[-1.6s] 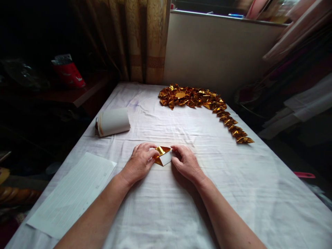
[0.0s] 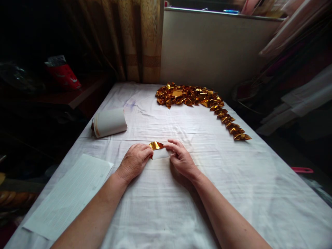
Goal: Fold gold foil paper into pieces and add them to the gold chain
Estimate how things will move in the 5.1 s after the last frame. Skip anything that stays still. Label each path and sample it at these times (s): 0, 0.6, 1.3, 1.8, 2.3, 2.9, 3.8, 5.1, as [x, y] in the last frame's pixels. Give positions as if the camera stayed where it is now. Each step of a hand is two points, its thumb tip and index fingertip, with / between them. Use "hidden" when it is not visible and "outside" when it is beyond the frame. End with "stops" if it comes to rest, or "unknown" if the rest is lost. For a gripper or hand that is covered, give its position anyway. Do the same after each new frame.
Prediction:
left hand: [151, 154]/[153, 158] [149, 152]/[149, 156] [152, 162]/[150, 156] [152, 161]/[150, 157] [152, 160]/[149, 158] [151, 160]/[150, 157] [156, 158]/[151, 157] [146, 158]/[150, 151]
right hand: [174, 157]/[163, 147] [165, 152]/[159, 152] [164, 153]/[162, 154] [162, 151]/[163, 151] [161, 152]/[163, 151] [163, 154]/[160, 149] [160, 156]/[161, 157] [160, 156]/[157, 157]

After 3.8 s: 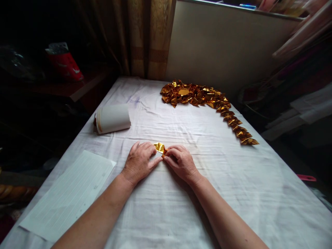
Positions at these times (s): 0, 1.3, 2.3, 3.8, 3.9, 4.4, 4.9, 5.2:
left hand: [161, 158]/[156, 157] [150, 158]/[154, 151] [149, 156]/[151, 152] [154, 153]/[156, 151] [153, 153]/[155, 152] [155, 155]/[154, 156] [153, 150]/[152, 150] [153, 150]/[154, 149]
right hand: [164, 157]/[165, 157] [165, 156]/[162, 158] [158, 161]/[162, 157] [163, 157]/[161, 153] [165, 155]/[161, 154] [167, 153]/[165, 153] [168, 150]/[167, 148] [171, 148]/[168, 148]

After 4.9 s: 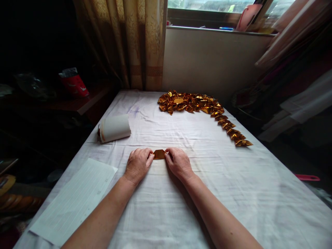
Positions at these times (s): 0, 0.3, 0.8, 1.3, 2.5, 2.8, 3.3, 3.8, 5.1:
folded gold foil piece: [159, 154] [160, 154] [157, 156] [159, 154] [161, 155] [161, 157] [162, 161] stops
right hand: [166, 154]/[165, 153] [170, 153]/[166, 153] [155, 165]/[155, 151] [162, 165]/[164, 151] [165, 164]/[164, 153] [167, 160]/[164, 157] [167, 157]/[167, 158] [162, 176]/[162, 159] [166, 173]/[165, 158]

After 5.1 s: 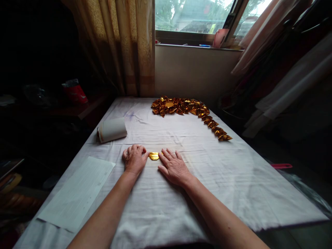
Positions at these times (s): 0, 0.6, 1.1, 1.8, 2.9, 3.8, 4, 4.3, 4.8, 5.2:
folded gold foil piece: [154, 156] [156, 156] [156, 153] [157, 142] [154, 144] [153, 145] [153, 145] [154, 146] [185, 133] [227, 140]
left hand: [147, 153]/[145, 153] [149, 155]/[145, 153] [149, 154]/[147, 155] [150, 148]/[151, 145] [147, 148]/[149, 147] [147, 147]/[148, 148] [146, 146]/[148, 148] [148, 147]/[149, 149] stops
right hand: [159, 166]/[158, 154] [160, 162]/[161, 153] [163, 150]/[161, 153] [162, 146]/[159, 143] [161, 146]/[158, 146] [160, 147]/[157, 148] [160, 147]/[157, 147] [161, 148]/[160, 148] [194, 136]/[193, 136] [237, 144]/[234, 143]

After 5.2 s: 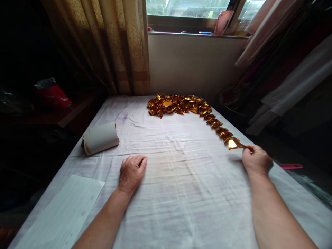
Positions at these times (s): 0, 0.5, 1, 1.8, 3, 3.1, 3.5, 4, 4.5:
gold foil sheet with white back: hidden hidden hidden hidden [105, 136] [106, 137] [124, 142] [149, 152] [146, 145]
left hand: [145, 159]/[146, 161] [145, 159]/[146, 161] [145, 159]/[146, 161] [145, 160]/[146, 161] [110, 139]/[98, 129] [110, 139]/[100, 130] [126, 148]/[128, 140] [147, 155]/[146, 146] [144, 142]/[143, 139]
right hand: [247, 149]/[243, 147] [247, 149]/[244, 147] [243, 149]/[244, 142] [177, 140]/[174, 139] [174, 139]/[171, 138] [174, 139]/[171, 138] [174, 139]/[171, 138] [174, 138]/[172, 137] [163, 148]/[158, 145]

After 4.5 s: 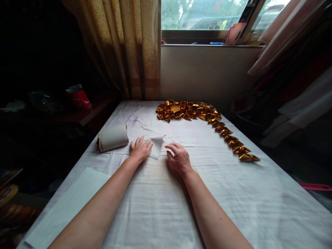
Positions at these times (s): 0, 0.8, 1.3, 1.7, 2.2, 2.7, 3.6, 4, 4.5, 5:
gold foil sheet with white back: [153, 147] [154, 147] [153, 147] [153, 146] [161, 158] [162, 157] [161, 162] [161, 164] [163, 162] [163, 160]
left hand: [151, 144]/[151, 141] [153, 159]/[153, 147] [151, 154]/[153, 151] [153, 154]/[152, 150] [154, 161]/[154, 165] [158, 152]/[159, 148] [159, 156]/[158, 153] [162, 162]/[157, 156] [160, 161]/[160, 159] [157, 156]/[155, 150]
right hand: [169, 151]/[165, 147] [157, 155]/[156, 157] [154, 161]/[156, 155] [157, 154]/[156, 154] [163, 171]/[163, 165] [170, 156]/[168, 156] [169, 156]/[168, 152] [169, 157]/[167, 153] [171, 159]/[167, 150] [170, 155]/[168, 153]

